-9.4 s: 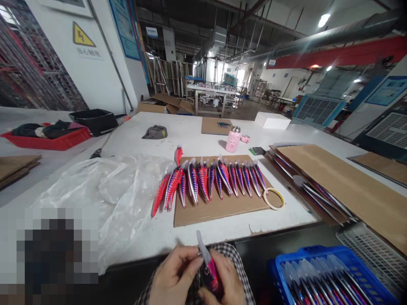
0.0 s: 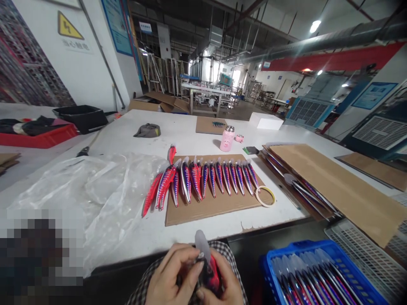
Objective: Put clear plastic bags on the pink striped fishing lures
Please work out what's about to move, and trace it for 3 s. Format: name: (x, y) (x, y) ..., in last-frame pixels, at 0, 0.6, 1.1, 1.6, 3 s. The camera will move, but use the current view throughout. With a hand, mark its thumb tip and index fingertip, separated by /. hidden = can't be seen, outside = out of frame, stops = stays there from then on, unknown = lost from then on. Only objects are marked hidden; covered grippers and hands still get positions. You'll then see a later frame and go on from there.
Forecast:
right hand: (197, 292)/(209, 254) (204, 290)/(208, 251) (207, 295)/(206, 252) (207, 292)/(206, 253) (207, 302)/(201, 258)

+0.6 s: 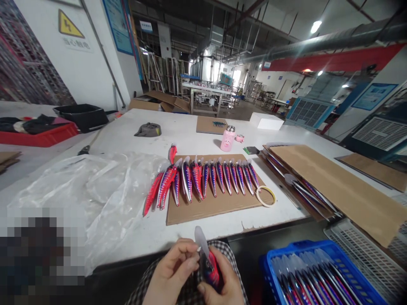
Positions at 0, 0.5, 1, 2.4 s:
pink striped fishing lure: (209, 264) (207, 266) (206, 266) (205, 273)
left hand: (195, 253)/(196, 253) (195, 256)/(194, 253) (193, 255)/(195, 251) (192, 260)/(191, 260)
right hand: (205, 288)/(209, 250) (208, 294)/(207, 251) (208, 291)/(207, 253) (208, 300)/(202, 257)

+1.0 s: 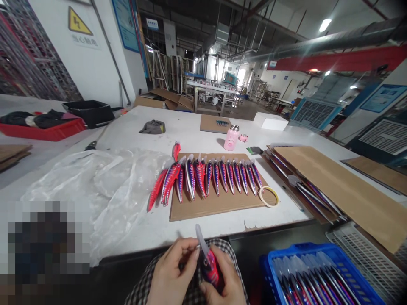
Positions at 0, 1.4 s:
left hand: (196, 251)/(198, 247) (195, 256)/(194, 255)
right hand: (209, 287)/(209, 250) (209, 296)/(204, 254)

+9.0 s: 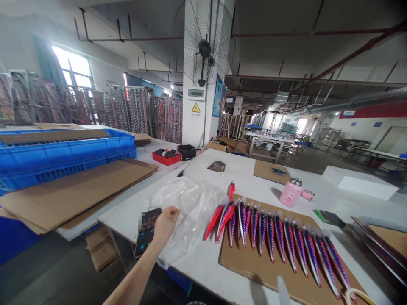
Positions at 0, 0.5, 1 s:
left hand: (180, 209)/(178, 213) (232, 285)/(230, 288) outside

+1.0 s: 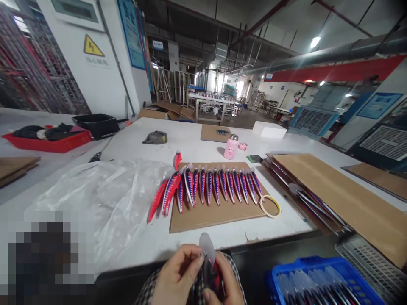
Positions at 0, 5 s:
pink striped fishing lure: (210, 271) (173, 229)
left hand: (201, 259)/(199, 257) (173, 230)/(178, 229)

